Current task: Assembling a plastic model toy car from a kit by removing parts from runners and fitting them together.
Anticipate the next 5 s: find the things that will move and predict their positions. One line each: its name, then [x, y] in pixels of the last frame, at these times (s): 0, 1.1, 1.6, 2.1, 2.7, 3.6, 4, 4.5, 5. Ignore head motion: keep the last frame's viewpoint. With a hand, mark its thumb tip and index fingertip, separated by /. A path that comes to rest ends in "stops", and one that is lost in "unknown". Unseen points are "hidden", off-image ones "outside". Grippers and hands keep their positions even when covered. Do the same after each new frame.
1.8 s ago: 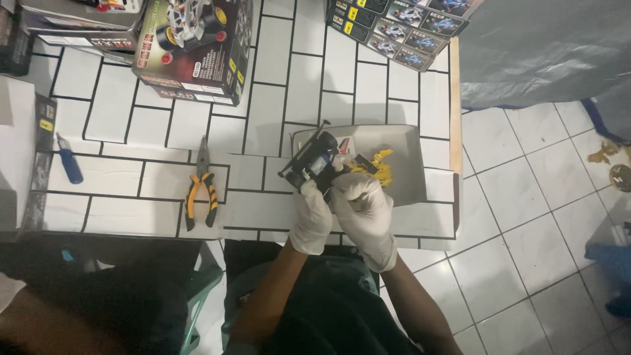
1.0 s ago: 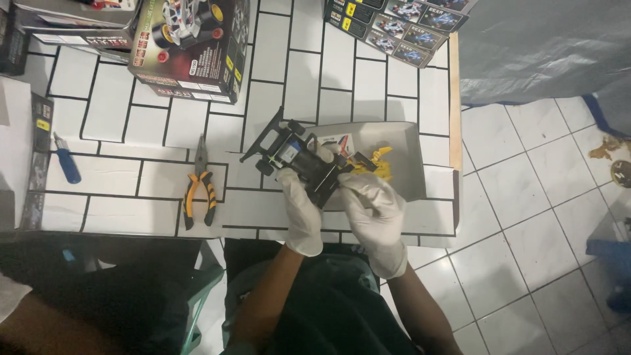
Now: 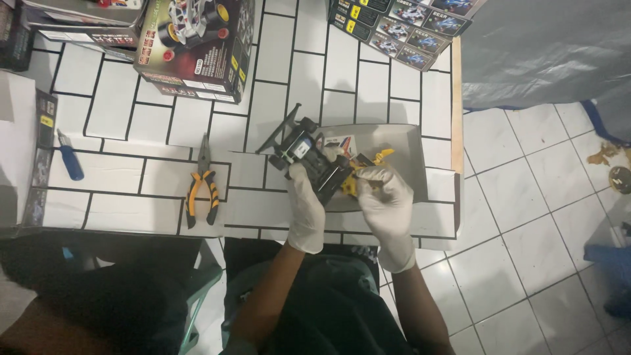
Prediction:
black toy car chassis: [312, 162] [298, 156] [336, 172] [334, 163] stops
thin metal axle: [340, 172] [404, 183] [380, 173] [372, 176] hidden hidden hidden hidden hidden
black toy tire: [376, 184] [426, 186] [404, 176] [396, 180] [469, 178] hidden hidden hidden [407, 169]
small black wheel: [277, 162] [271, 140] hidden hidden hidden [320, 145] stops
left hand: [314, 176]/[307, 152] [315, 178]/[310, 170] [333, 185]/[328, 177] [369, 196]/[361, 174] [367, 205]/[355, 201] [379, 165]/[377, 176] [382, 164]/[383, 174] [385, 160]/[385, 165] [381, 159]/[384, 151]
right hand: [362, 178]/[361, 177] [408, 177]/[408, 170] [388, 173]/[392, 162] [376, 181]/[379, 170] [440, 171]/[439, 166] [376, 178]/[386, 166] [385, 183]/[390, 176] [395, 181]/[393, 181] [420, 172]/[413, 170]

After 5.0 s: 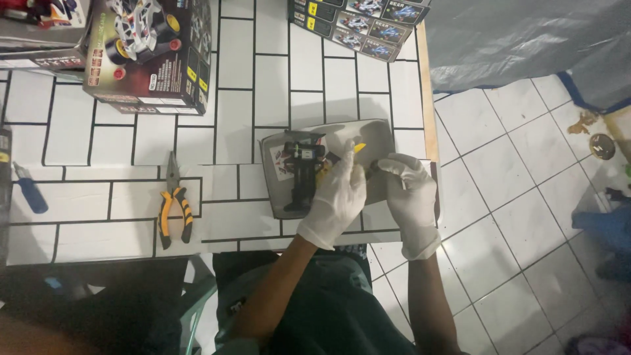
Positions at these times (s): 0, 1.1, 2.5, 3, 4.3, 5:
black toy car chassis: [304, 171] [304, 171] [306, 168] [307, 174] [317, 197] [317, 212]
left hand: [348, 159]/[350, 151] [335, 169]/[338, 169] [299, 166]/[278, 146] [305, 162]/[286, 139] [320, 161]/[321, 169] [318, 200]/[317, 193]
right hand: [389, 167]/[382, 166] [356, 179]/[355, 177] [315, 154]/[321, 149] [323, 151]/[335, 137] [335, 166]/[331, 158] [332, 204]/[330, 193]

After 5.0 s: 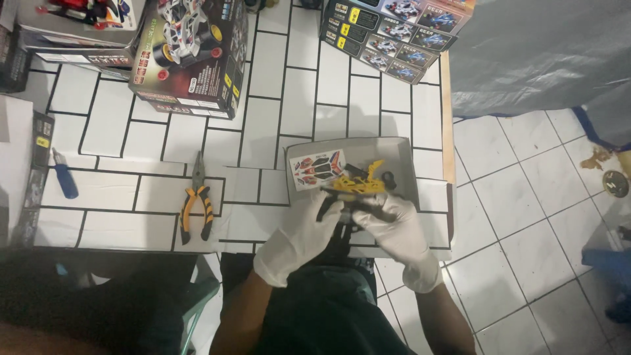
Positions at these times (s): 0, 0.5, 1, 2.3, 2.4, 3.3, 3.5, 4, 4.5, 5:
black toy car chassis: [342, 219] [317, 309] [317, 334] [338, 229] [340, 226] [364, 237] [382, 235] [380, 199] [347, 175] [335, 179]
thin metal axle: hidden hidden hidden hidden hidden [331, 211] [312, 203] [310, 192] [302, 204] [308, 202]
small black wheel: hidden hidden hidden hidden hidden [313, 212] [281, 205] [278, 201] [269, 219] [282, 209]
left hand: [342, 208]/[340, 201] [314, 297]/[290, 309] [316, 315]/[289, 325] [322, 213]/[325, 196] [325, 199]/[328, 191] [327, 214]/[323, 198] [301, 217]/[300, 201] [286, 202]/[294, 187] [287, 209]/[287, 201] [288, 201]/[291, 191]
right hand: [352, 213]/[351, 203] [323, 299]/[317, 294] [326, 324]/[329, 327] [342, 203]/[345, 199] [350, 198]/[350, 192] [340, 209]/[344, 197] [356, 208]/[358, 197] [348, 170]/[350, 164] [315, 166]/[324, 170] [322, 186]/[324, 169]

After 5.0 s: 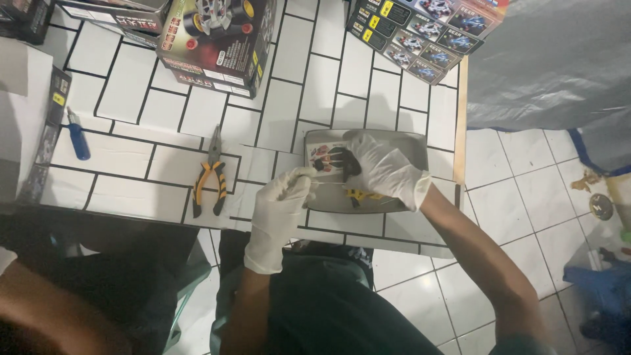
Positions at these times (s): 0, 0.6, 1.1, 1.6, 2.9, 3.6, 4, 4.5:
black toy car chassis: [353, 164] [371, 164] [389, 165] stops
thin metal axle: [328, 182] [352, 176] hidden hidden hidden hidden hidden hidden
small black wheel: [303, 185] [320, 175] [334, 183] [325, 172] hidden hidden hidden hidden
left hand: [309, 178]/[312, 170] [340, 173]/[341, 162] [354, 184]/[353, 172] [326, 165]/[331, 160] [356, 183]/[351, 182] [320, 178]/[309, 170] [317, 164]/[324, 160] [355, 159]/[349, 155]
right hand: [342, 169]/[344, 153] [364, 177]/[352, 154] [366, 190]/[357, 199] [334, 183]/[332, 170] [364, 190]/[362, 194] [323, 166]/[321, 160] [322, 169]/[326, 155] [359, 169]/[354, 169]

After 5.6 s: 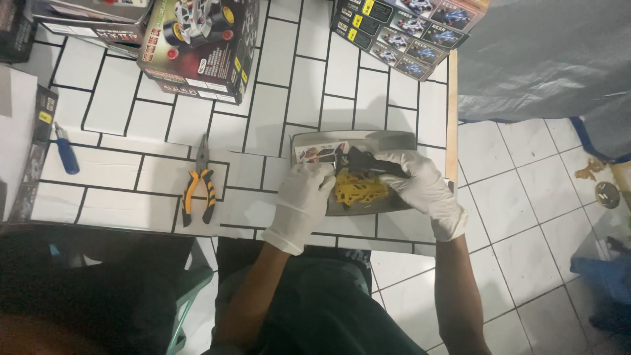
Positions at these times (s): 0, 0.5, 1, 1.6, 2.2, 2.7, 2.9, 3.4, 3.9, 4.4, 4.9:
black toy car chassis: [369, 163] [359, 160] [338, 184] [331, 194] [334, 195] [323, 182] [326, 183] [325, 183] [324, 186] [325, 181] [328, 190]
left hand: [333, 179]/[332, 172] [342, 164]/[334, 157] [343, 168]/[340, 158] [336, 169]/[324, 183] [340, 175]/[344, 179] [326, 171]/[317, 163] [330, 174]/[325, 165] [323, 180]/[320, 165] [332, 175]/[324, 161] [332, 171]/[324, 159] [331, 177]/[321, 174]
right hand: [375, 174]/[369, 156] [369, 166]/[367, 158] [343, 172]/[336, 157] [336, 182]/[324, 171] [348, 182]/[342, 177] [363, 165]/[370, 153] [361, 165]/[362, 157] [333, 181]/[335, 181] [367, 153]/[373, 155] [330, 184]/[328, 177] [341, 175]/[344, 179]

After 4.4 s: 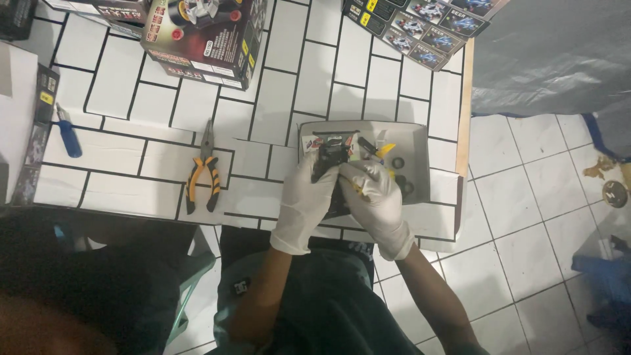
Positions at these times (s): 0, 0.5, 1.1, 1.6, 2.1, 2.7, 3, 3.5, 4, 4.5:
black toy car chassis: [334, 173] [337, 181] [337, 183] [338, 184] [341, 185] [343, 175] [345, 169] [346, 172] [340, 156] [353, 166]
left hand: [342, 162]/[334, 150] [340, 169]/[329, 165] [332, 172]/[323, 167] [335, 176]/[325, 170] [340, 180]/[335, 171] [349, 177]/[344, 162] [347, 181]/[343, 169] [349, 178]/[341, 175] [344, 169]/[333, 160] [355, 178]/[344, 158]
right hand: [338, 176]/[337, 168] [351, 166]/[353, 171] [347, 195]/[346, 182] [349, 205]/[344, 179] [353, 202]/[346, 184] [385, 195]/[368, 184] [368, 182]/[370, 181] [353, 174]/[353, 188] [372, 174]/[372, 174] [360, 165]/[360, 165]

